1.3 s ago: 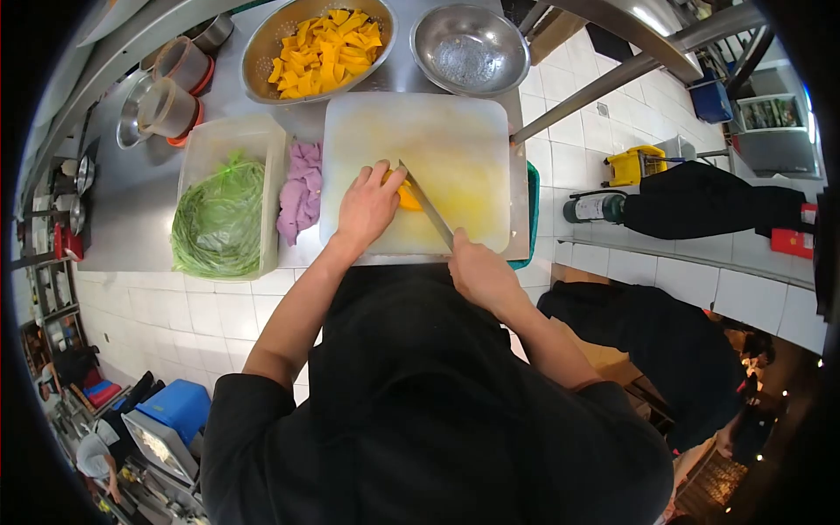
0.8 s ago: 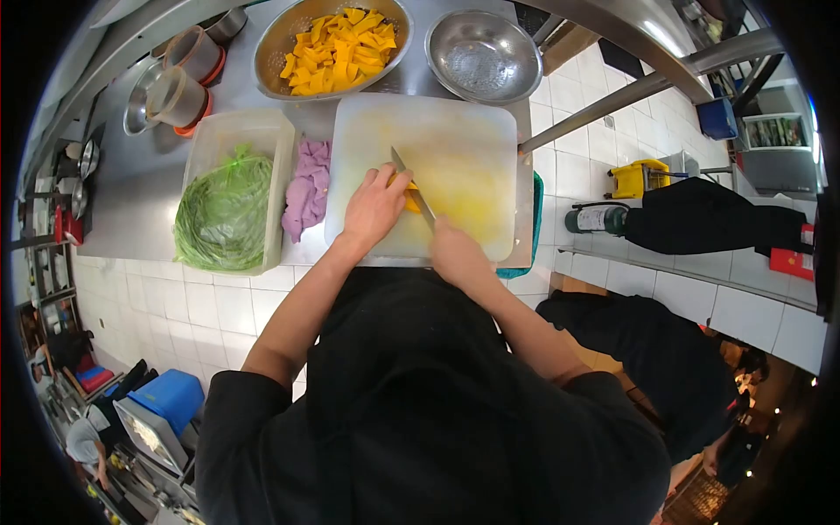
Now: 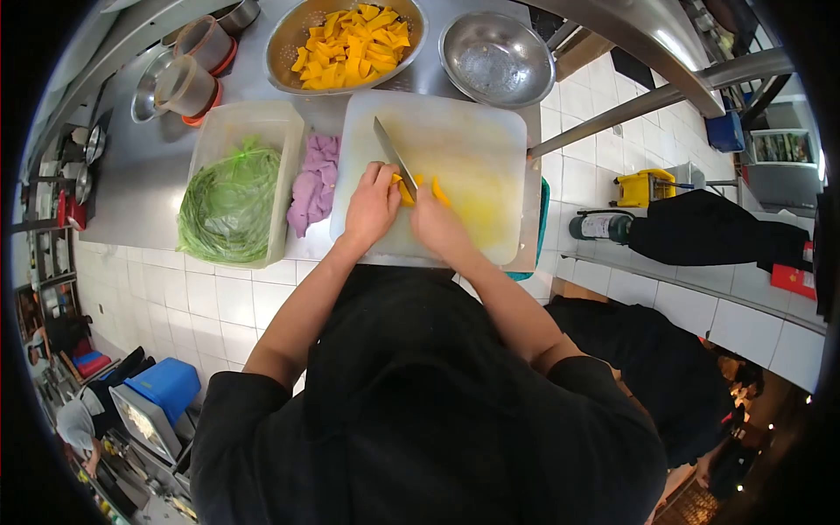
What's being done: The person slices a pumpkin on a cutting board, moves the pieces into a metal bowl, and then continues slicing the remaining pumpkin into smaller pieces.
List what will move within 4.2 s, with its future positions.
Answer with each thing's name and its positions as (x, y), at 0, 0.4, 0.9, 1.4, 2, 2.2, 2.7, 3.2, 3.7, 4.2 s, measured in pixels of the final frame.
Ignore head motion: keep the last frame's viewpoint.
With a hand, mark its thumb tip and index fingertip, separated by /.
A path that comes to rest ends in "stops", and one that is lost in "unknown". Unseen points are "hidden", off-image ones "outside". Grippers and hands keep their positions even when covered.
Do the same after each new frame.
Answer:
steel cleaver: (396, 160) (392, 154) (402, 176) (393, 163) (397, 172) (385, 156) (395, 186) (384, 178) (378, 162) (385, 154)
left hand: (395, 187)/(396, 171) (393, 190)/(388, 175) (388, 204)/(398, 192) (386, 205)/(401, 193) (389, 203)/(400, 193) (388, 204)/(395, 194) (379, 201)/(390, 192) (374, 200)/(383, 191) (368, 195)/(374, 187) (372, 183)/(380, 175)
right hand: (419, 210)/(425, 204) (412, 201)/(419, 191) (436, 230)/(441, 222) (426, 211)/(431, 203) (428, 220)/(432, 212) (414, 203)/(420, 196) (429, 238)/(433, 227) (419, 228)/(422, 217) (412, 211)/(417, 201) (409, 202)/(414, 194)

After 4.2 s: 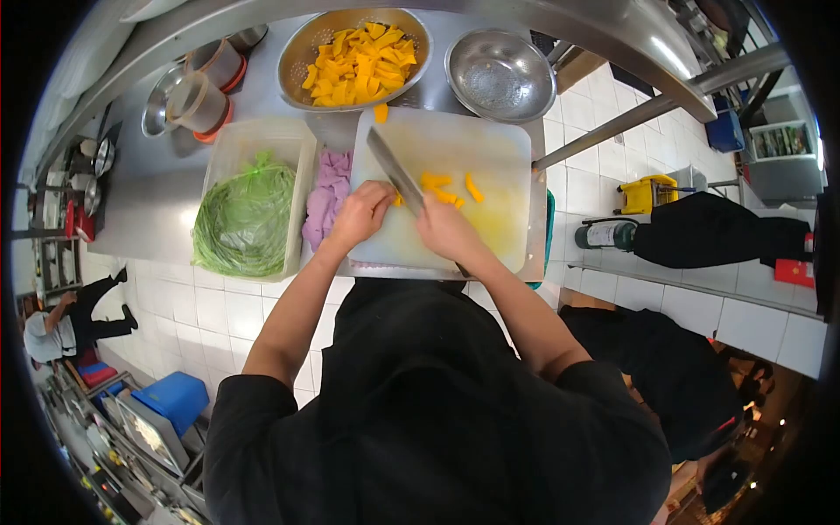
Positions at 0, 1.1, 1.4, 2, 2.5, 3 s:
steel cleaver: (396, 171) (471, 222) (483, 236) (452, 213) (398, 137) (464, 194)
orange pumpkin pieces: (425, 193) (437, 202) (457, 198) (441, 178) (371, 69) hidden
left hand: (385, 199)/(392, 190) (432, 204)/(426, 174) (479, 219)/(463, 183) (458, 183)/(443, 165) (392, 66)/(373, 51) (380, 56)/(374, 43)
right hand: (421, 216)/(426, 208) (483, 261)/(486, 261) (486, 266)/(480, 263) (439, 244)/(437, 239) (400, 170)/(399, 164) (463, 225)/(462, 226)

